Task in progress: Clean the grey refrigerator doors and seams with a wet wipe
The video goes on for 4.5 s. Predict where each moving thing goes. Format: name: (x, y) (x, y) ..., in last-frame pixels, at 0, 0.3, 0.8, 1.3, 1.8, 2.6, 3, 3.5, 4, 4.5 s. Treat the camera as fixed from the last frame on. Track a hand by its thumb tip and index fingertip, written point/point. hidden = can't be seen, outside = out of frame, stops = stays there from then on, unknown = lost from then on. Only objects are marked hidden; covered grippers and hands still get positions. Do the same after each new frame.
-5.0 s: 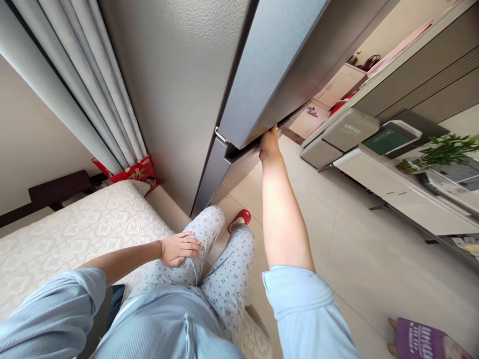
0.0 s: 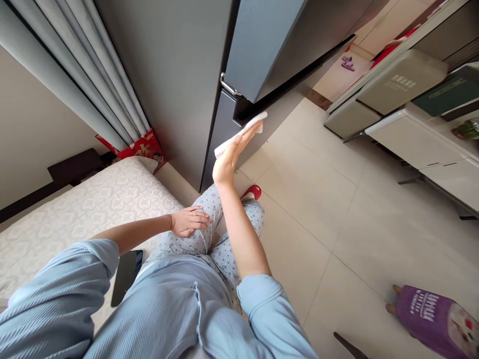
white wet wipe: (239, 134) (235, 151) (224, 170) (238, 133) (239, 148) (245, 138) (245, 130) (237, 156) (240, 148) (246, 136)
right hand: (242, 134)/(258, 114) (235, 151)/(248, 141) (236, 164)/(227, 152) (251, 136)/(259, 115) (242, 150)/(251, 143) (258, 135)/(256, 123) (249, 135)/(265, 113) (243, 153)/(245, 145) unknown

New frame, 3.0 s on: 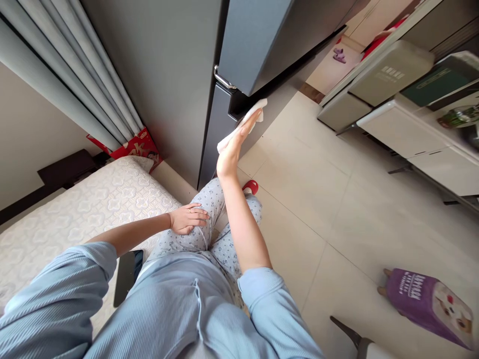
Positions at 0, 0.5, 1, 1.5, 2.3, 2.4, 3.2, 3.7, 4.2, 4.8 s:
white wet wipe: (241, 125) (233, 152) (236, 143) (242, 131) (228, 159) (228, 158) (251, 123) (240, 143) (227, 163) (245, 127)
right hand: (244, 129)/(260, 107) (240, 149)/(241, 141) unknown

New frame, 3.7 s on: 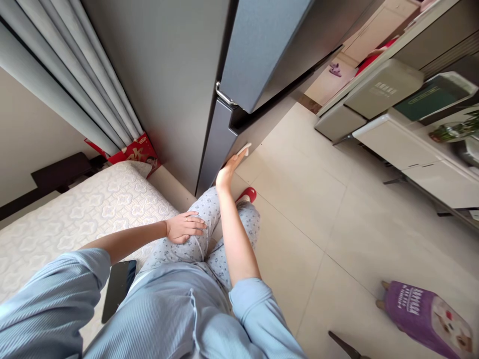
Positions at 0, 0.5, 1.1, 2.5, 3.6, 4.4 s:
white wet wipe: (239, 153) (226, 171) (245, 139) (250, 128) (235, 161) (228, 157)
right hand: (236, 154)/(247, 149) (231, 163)/(234, 158) (246, 137)/(260, 123) (268, 132)/(267, 110) (249, 152)/(245, 146) (234, 167)/(236, 140)

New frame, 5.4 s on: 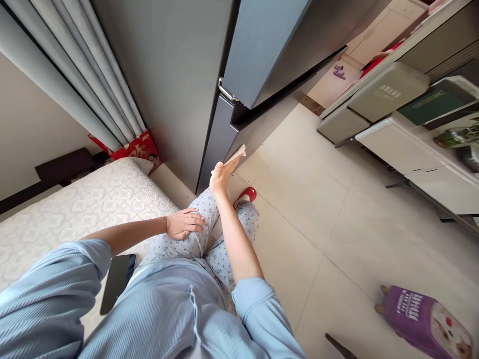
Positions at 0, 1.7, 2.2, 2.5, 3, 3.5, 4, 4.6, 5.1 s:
white wet wipe: (231, 159) hidden (232, 164) (231, 161) (228, 154) (234, 147) (239, 140) (236, 154) (234, 162)

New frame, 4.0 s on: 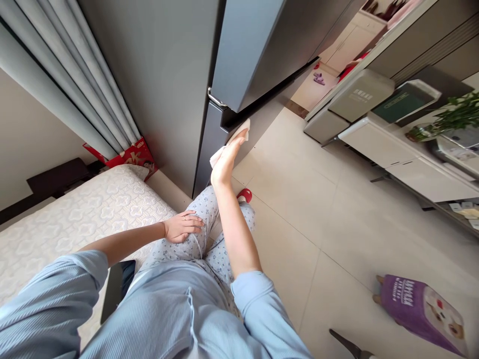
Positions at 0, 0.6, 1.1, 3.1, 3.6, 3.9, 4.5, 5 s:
white wet wipe: (231, 142) (229, 155) (228, 163) hidden (231, 147) (221, 165) (222, 161) (229, 128)
left hand: (189, 235)/(202, 232) (188, 235)/(201, 232) (189, 235)/(201, 232) (188, 235)/(202, 232) (188, 235)/(201, 233) (187, 235)/(201, 232) (187, 235)/(202, 232) (144, 204)/(138, 193)

